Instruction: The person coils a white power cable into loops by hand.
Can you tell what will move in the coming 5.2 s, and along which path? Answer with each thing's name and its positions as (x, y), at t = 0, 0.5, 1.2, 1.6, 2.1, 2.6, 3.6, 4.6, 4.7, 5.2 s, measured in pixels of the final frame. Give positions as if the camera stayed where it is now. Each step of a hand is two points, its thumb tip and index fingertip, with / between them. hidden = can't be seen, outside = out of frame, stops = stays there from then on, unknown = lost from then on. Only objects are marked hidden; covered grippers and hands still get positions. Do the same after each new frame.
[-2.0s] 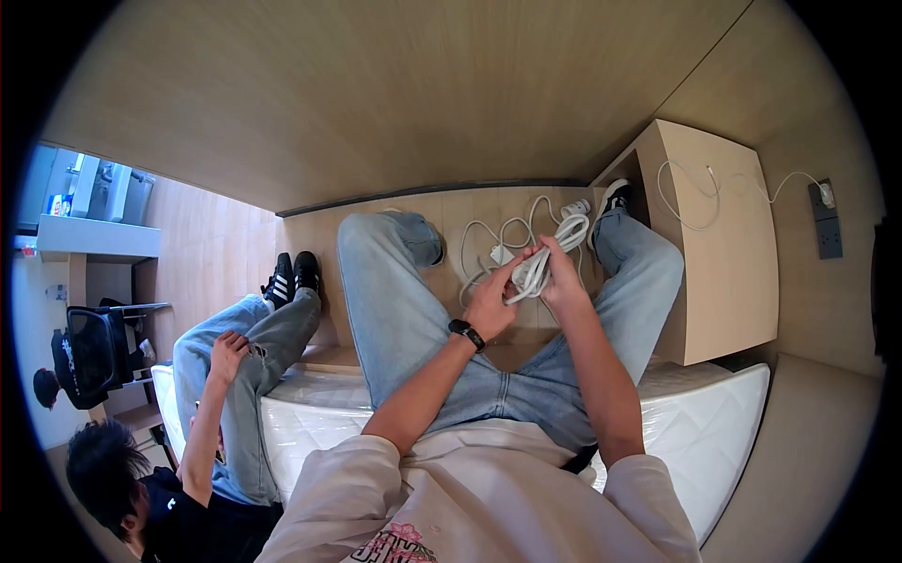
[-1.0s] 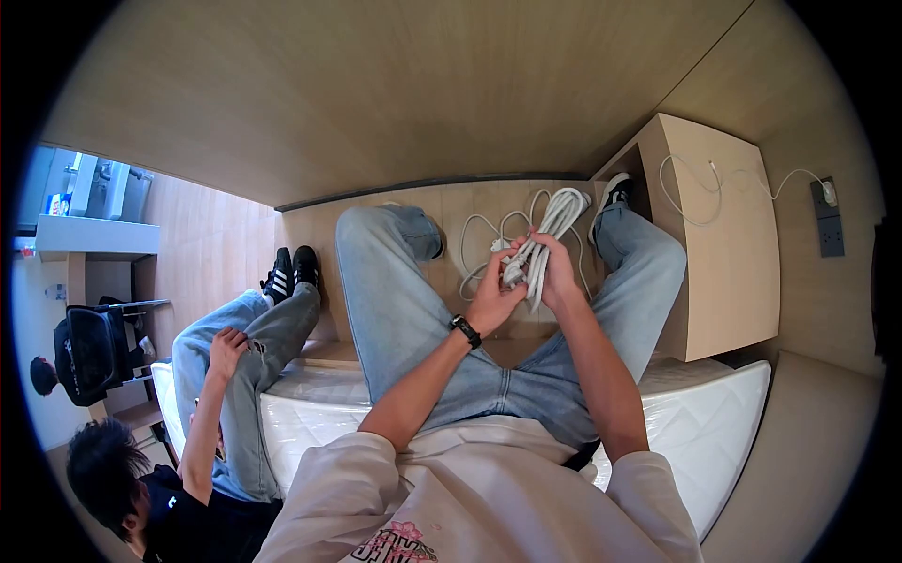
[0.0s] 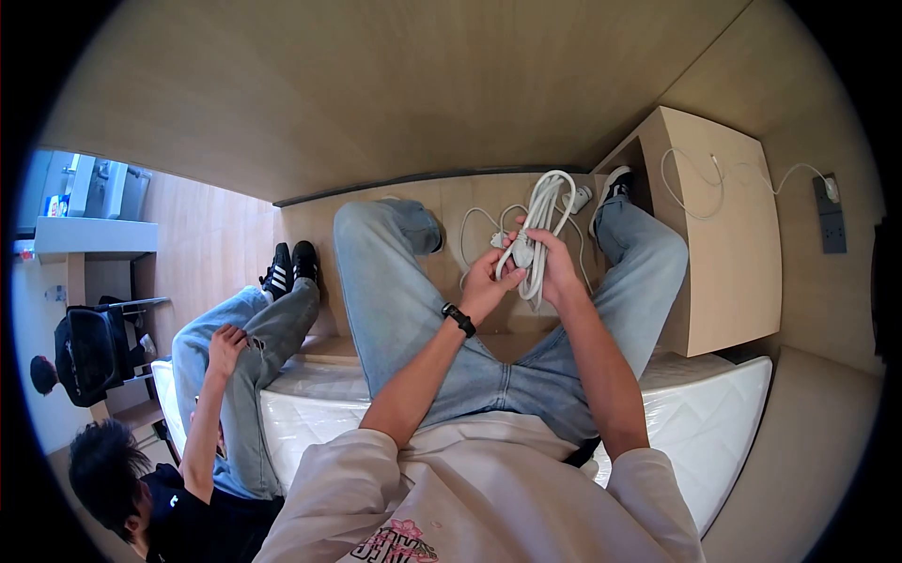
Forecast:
white power cable: (537, 236) (537, 232) (532, 231) (539, 231) (537, 232) (509, 241) (512, 247) (491, 276) (491, 271) (510, 258)
left hand: (520, 267)/(517, 264) (501, 248)/(511, 250) (507, 269)/(501, 258) (504, 269)/(498, 258) (524, 280)/(512, 256) (526, 297)/(498, 243) (502, 259)/(493, 238) (513, 274)/(511, 252) (513, 273)/(507, 252) (522, 273)/(504, 241)
right hand: (531, 232)/(519, 220) (524, 240)/(516, 219) (522, 251)/(514, 237) (516, 240)/(519, 237) (511, 241)/(515, 238) (489, 262)/(489, 249) (518, 267)/(523, 249) (489, 297)/(486, 270) (483, 298)/(483, 273) (492, 265)/(494, 254)

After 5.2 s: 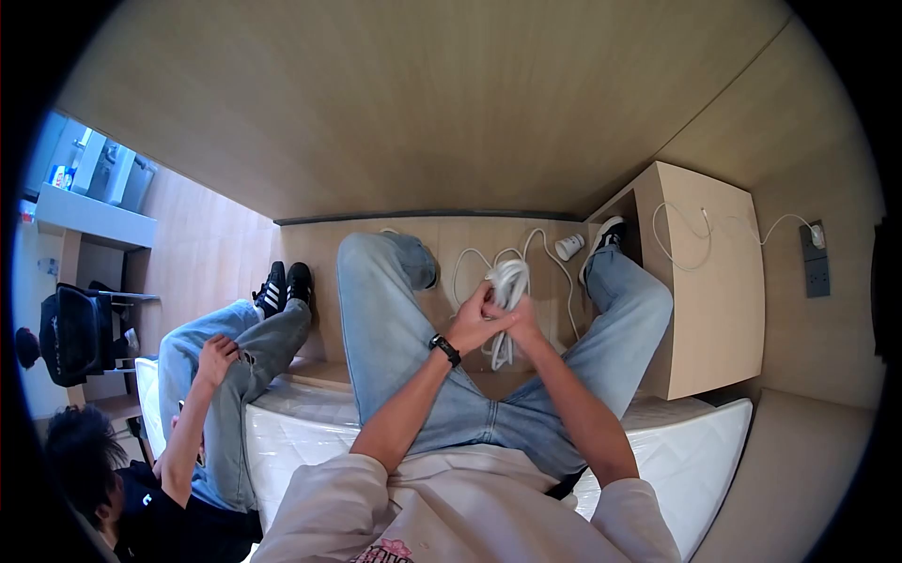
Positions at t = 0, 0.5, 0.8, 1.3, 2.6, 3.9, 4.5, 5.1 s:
white power cable: (505, 301) (549, 286) (555, 288) (561, 288) (483, 287) (526, 297) (553, 293) (537, 277)
left hand: (515, 316)/(500, 284) (523, 334)/(511, 315) (522, 330)/(513, 310) (524, 323)/(517, 301) (493, 313)/(492, 317) (501, 298)/(510, 294) (526, 346)/(518, 306) (522, 336)/(495, 297)
right hand: (488, 306)/(490, 296) (540, 266)/(549, 266) (558, 261)/(566, 262) (559, 264)/(565, 263) (502, 309)/(489, 281) (511, 286)/(517, 283) (559, 268)/(554, 266) (521, 273)/(546, 258)

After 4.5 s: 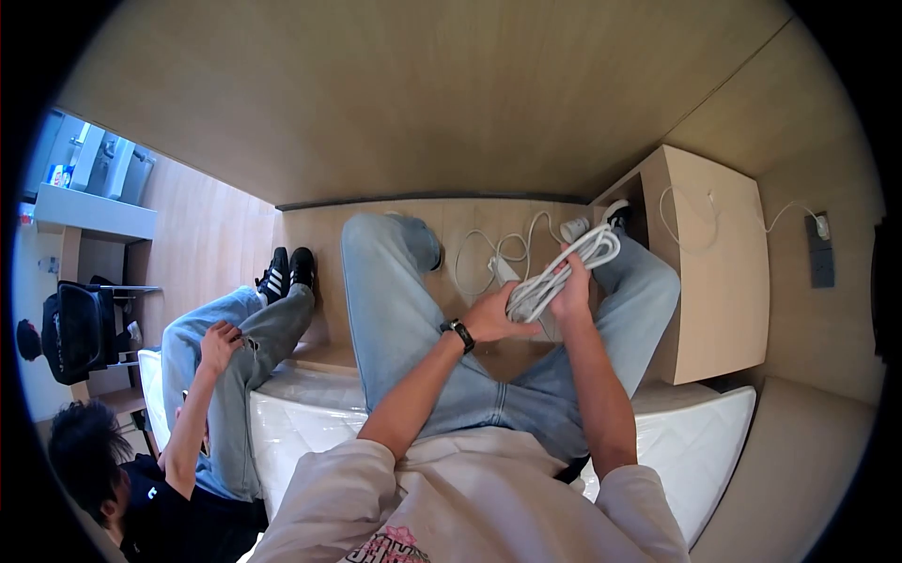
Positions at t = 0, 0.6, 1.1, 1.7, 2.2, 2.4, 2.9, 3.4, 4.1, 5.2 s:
white power cable: (561, 273) (545, 257) (569, 273) (524, 279) (519, 284) (513, 288) (501, 293) (488, 298) (489, 301) (560, 259)
left hand: (535, 327)/(525, 286) (530, 317)/(503, 278) (548, 319)/(530, 273) (543, 331)/(544, 285) (529, 325)/(530, 292) (529, 326)/(525, 289) (524, 302)/(503, 276) (492, 266)/(485, 257) (492, 269)/(489, 260) (522, 290)/(515, 280)
right hand: (567, 248)/(563, 246) (530, 253)/(554, 238) (570, 249)/(570, 256) (520, 264)/(505, 270) (512, 265)/(495, 271) (508, 263)/(492, 272) (511, 280)/(500, 278) (502, 271)/(498, 259) (496, 280)/(497, 260) (535, 259)/(539, 251)

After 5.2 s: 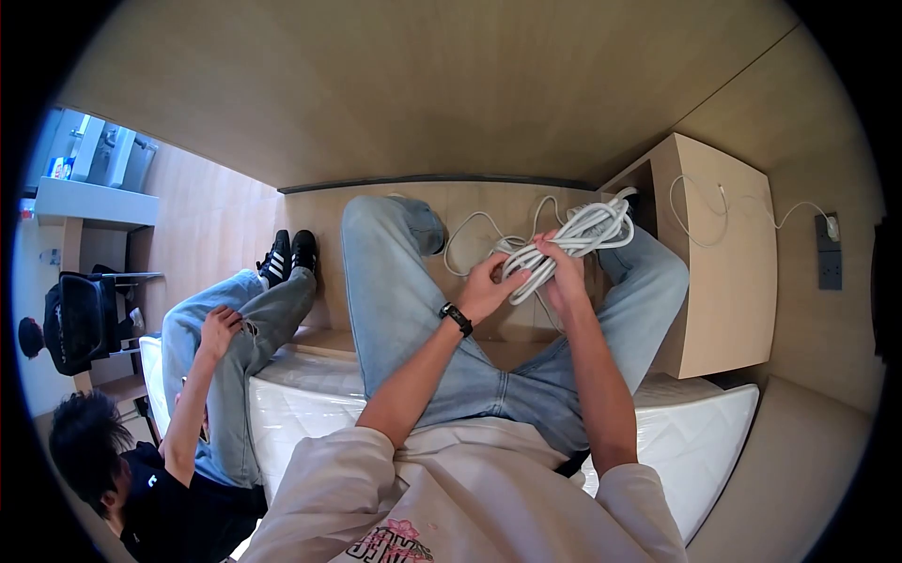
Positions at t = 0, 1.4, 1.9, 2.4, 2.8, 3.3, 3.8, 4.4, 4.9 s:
white power cable: (567, 245) (577, 247) (547, 255) (545, 256) (523, 244) (510, 261) (521, 254) (562, 252) (574, 251)
left hand: (527, 276)/(520, 265) (536, 293)/(529, 255) (544, 308)/(531, 250) (529, 306)/(536, 259) (514, 283)/(508, 241) (506, 281)/(506, 254) (505, 266)/(494, 237) (535, 308)/(532, 250) (526, 279)/(521, 273)
right hand: (541, 245)/(545, 236) (560, 233)/(569, 230) (538, 243)/(532, 244) (532, 245)/(525, 251) (535, 236)/(523, 246) (518, 270)/(516, 240) (513, 268)/(523, 250) (553, 248)/(552, 231) (570, 237)/(579, 229)

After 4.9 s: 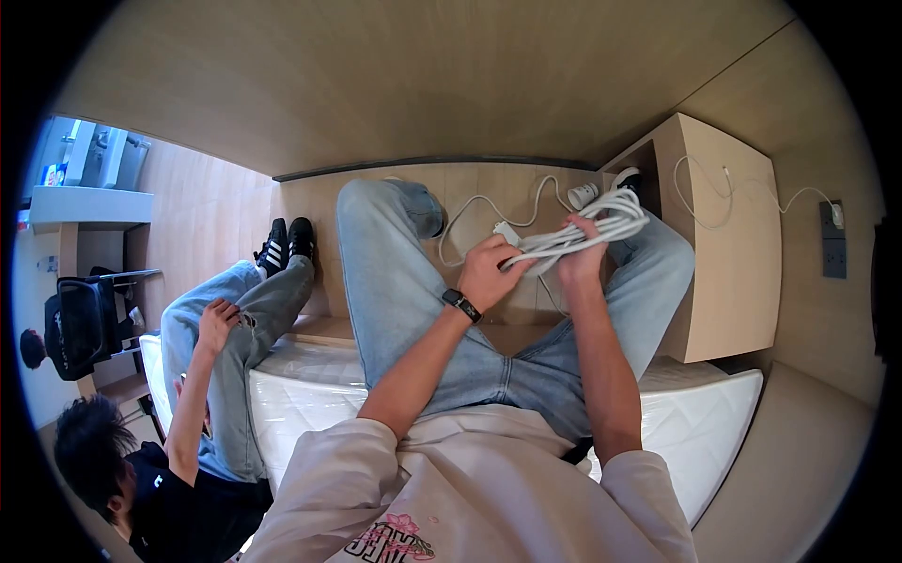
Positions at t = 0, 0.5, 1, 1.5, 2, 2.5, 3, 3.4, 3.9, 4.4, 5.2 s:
white power cable: (579, 232) (584, 236) (580, 235) (589, 234) (563, 248) (524, 265) (522, 276) (468, 231) (459, 249) (447, 240) (447, 245)
left hand: (530, 261)/(524, 255) (547, 290)/(543, 280) (532, 264)/(515, 269) (529, 258)/(517, 267) (552, 300)/(534, 226) (535, 297)/(540, 262) (541, 298)/(529, 274) (494, 235)/(470, 221) (452, 221)/(460, 225) (438, 213)/(438, 215) (428, 210)/(439, 202)
right hand: (575, 218)/(583, 209) (596, 211)/(593, 215) (590, 212)/(593, 212) (595, 211)/(594, 212) (573, 211)/(559, 220) (524, 230)/(501, 235) (531, 248)/(512, 246) (502, 256)/(499, 255) (482, 288)/(488, 254) (491, 267)/(505, 256) (509, 285)/(515, 270)

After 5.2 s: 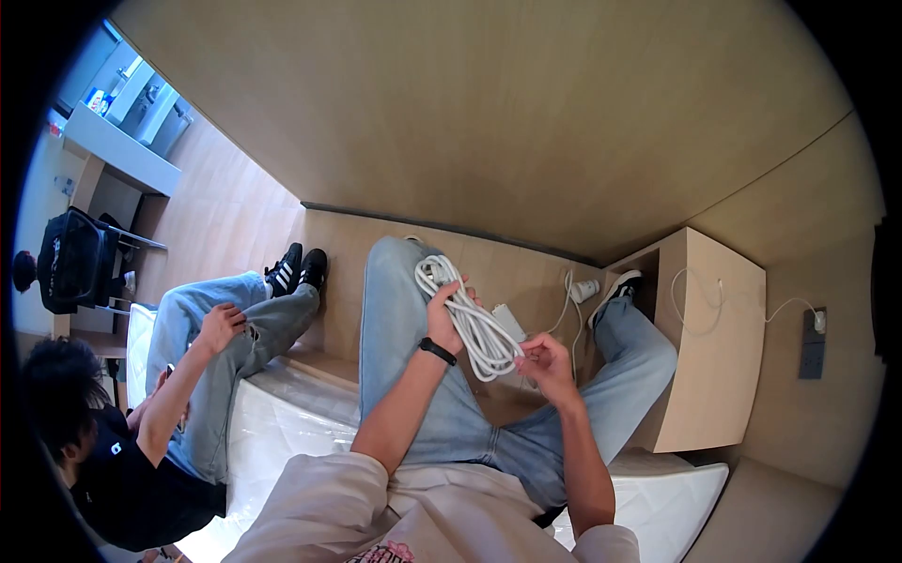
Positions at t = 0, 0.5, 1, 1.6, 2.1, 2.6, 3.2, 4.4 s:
white power cable: (467, 318) (465, 317) (509, 369) (534, 338) (530, 338) (523, 329) stops
left hand: (455, 283)/(466, 278) (447, 280)/(463, 275) (531, 351)/(538, 353) (534, 355)/(534, 327) (526, 349)/(524, 324) (524, 346)/(516, 324) (521, 348)/(517, 329) (521, 348)/(514, 321)
right hand: (513, 363)/(522, 352) (518, 383)/(518, 375) (556, 329)/(554, 325) (544, 332)/(547, 326) (544, 340)/(543, 331) (521, 344)/(534, 314) (517, 347)/(535, 323) (518, 345)/(528, 309)

